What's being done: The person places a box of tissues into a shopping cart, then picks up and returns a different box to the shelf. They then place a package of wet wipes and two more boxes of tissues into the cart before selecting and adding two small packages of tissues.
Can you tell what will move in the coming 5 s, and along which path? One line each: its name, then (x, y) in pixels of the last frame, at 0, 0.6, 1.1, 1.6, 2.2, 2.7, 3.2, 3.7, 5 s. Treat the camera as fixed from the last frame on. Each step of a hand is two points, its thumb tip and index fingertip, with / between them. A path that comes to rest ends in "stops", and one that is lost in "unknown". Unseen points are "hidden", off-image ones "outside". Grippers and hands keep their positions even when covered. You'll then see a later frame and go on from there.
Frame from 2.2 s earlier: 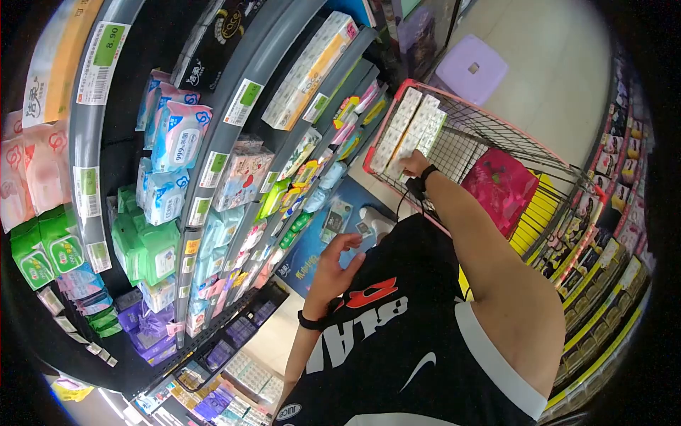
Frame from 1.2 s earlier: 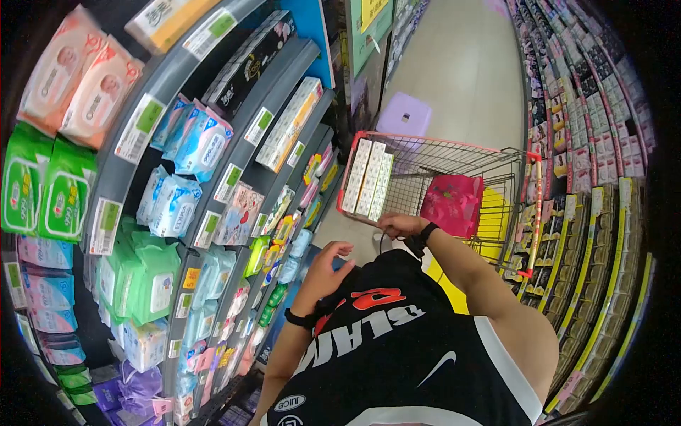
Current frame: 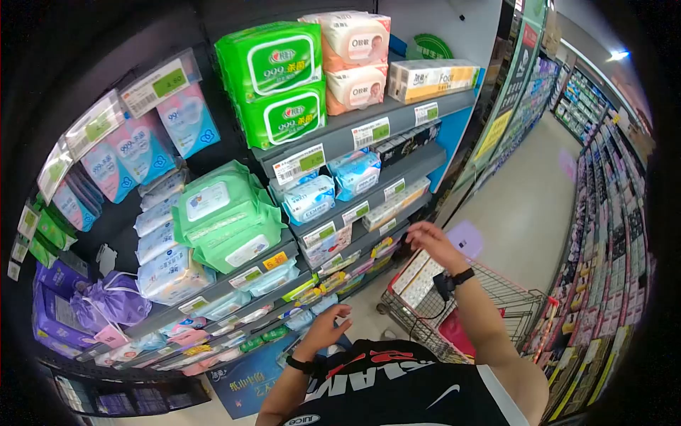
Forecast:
pink wet wipes pack: (356, 42) (356, 42) (356, 42) (362, 44) (361, 275) (354, 299) (380, 304) (370, 291) (369, 300)
left hand: (352, 322)/(349, 310) (352, 327)/(348, 314) (343, 328)/(338, 316) (346, 329)/(341, 316) (347, 315)/(359, 295) (356, 307)/(344, 292) (376, 319)/(376, 296) (371, 302)/(357, 287) (366, 312)/(350, 294)
right hand: (417, 233)/(411, 232) (439, 158)/(436, 122) (385, 78)/(393, 16) (378, 64)/(385, 17) (379, 277)/(372, 263) (380, 306)/(368, 294) (387, 287)/(370, 279) (387, 300)/(380, 272) (382, 301)/(370, 282)

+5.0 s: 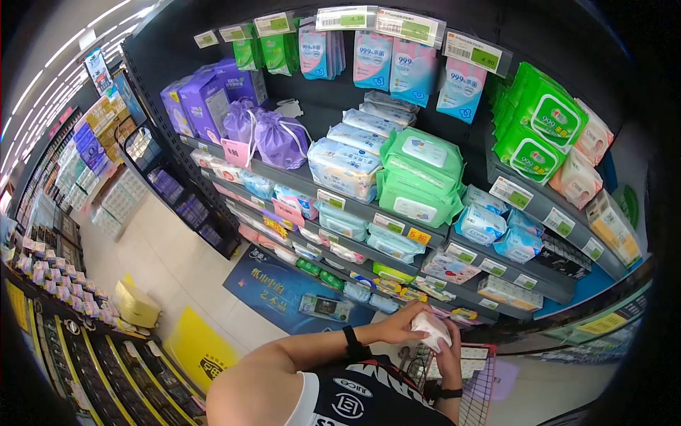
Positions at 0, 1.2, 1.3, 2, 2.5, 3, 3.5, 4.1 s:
pink wet wipes pack: (431, 330) (435, 336) (437, 333) (442, 335) (464, 361) (461, 406) (409, 409) (419, 381)
left hand: (424, 333)/(431, 311) (423, 340)/(438, 318) (427, 335)/(435, 308) (433, 344)/(439, 325) (449, 375)/(462, 353) (449, 415)/(459, 411) (446, 415)/(452, 410) (432, 401)/(439, 397)
right hand: (439, 340)/(447, 320) (444, 346)/(447, 325) (443, 348)/(452, 325) (450, 347)/(458, 333) (465, 366)/(466, 357) (469, 406)/(464, 398) (415, 406)/(409, 406) (417, 382)/(416, 387)

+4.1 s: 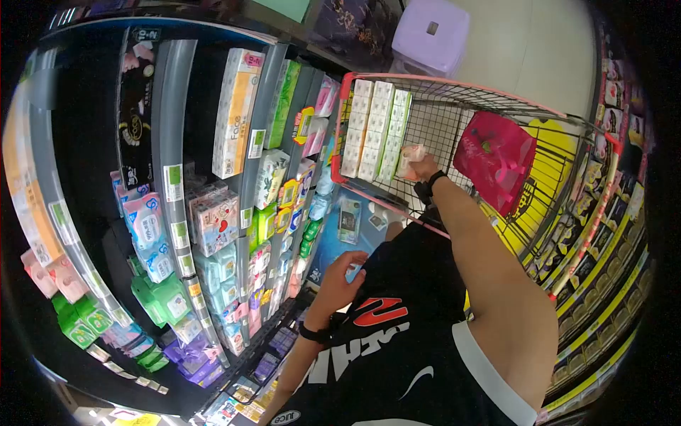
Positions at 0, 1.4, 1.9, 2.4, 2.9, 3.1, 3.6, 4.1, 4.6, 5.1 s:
pink wet wipes pack: (37, 274) (37, 274) (37, 274) (37, 274) (42, 273) (42, 284) (145, 346) (321, 315) (365, 285) (431, 220)
left hand: (364, 272)/(365, 255) (336, 270)/(337, 258) (293, 291)/(293, 278) (265, 306)/(261, 296) (261, 317)/(260, 309) (269, 311)/(268, 303) (270, 319)/(273, 309) (302, 327)/(318, 309) (346, 312)/(345, 299) (422, 245)/(423, 213)
right hand: (411, 162)/(422, 157) (404, 159)/(402, 155) (138, 276)/(129, 266) unknown

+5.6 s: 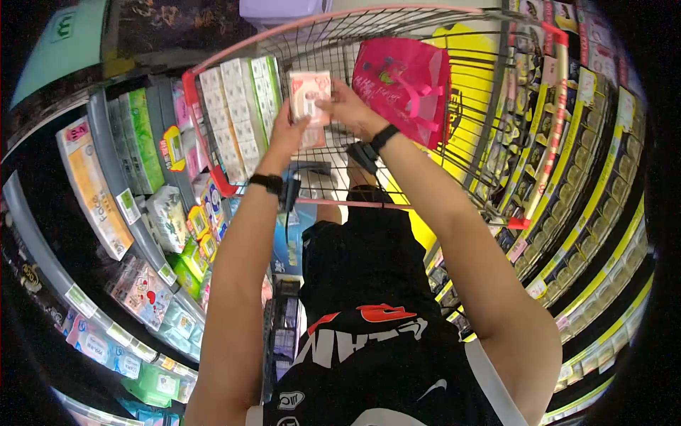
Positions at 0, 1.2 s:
left hand: (311, 119)/(300, 101) (263, 135)/(230, 105)
right hand: (316, 101)/(321, 82) (300, 104)/(313, 104)

